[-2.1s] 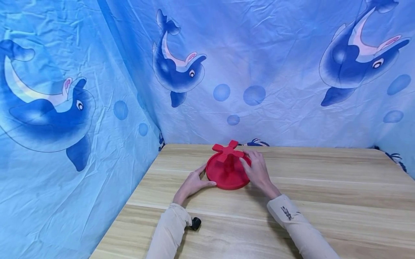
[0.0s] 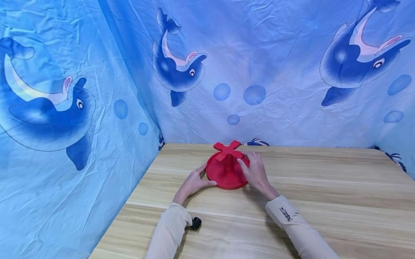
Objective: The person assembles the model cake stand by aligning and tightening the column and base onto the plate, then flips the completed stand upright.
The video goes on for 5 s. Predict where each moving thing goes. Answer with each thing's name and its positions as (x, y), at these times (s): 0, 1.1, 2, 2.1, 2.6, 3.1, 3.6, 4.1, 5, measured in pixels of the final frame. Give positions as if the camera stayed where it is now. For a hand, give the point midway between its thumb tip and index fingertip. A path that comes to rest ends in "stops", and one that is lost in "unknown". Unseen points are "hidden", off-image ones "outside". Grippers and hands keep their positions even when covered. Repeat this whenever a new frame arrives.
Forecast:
red plastic cake stand: (228, 167) (229, 167) (230, 167) (230, 167) (234, 163) (241, 155) (245, 162) (248, 162) (250, 162)
left hand: (209, 173) (207, 173) (208, 172) (209, 172) (211, 165) (219, 152) (219, 154) stops
right hand: (236, 157) (245, 168) (245, 171) (245, 171) (251, 166) (260, 156) (266, 156) (268, 156) (272, 159)

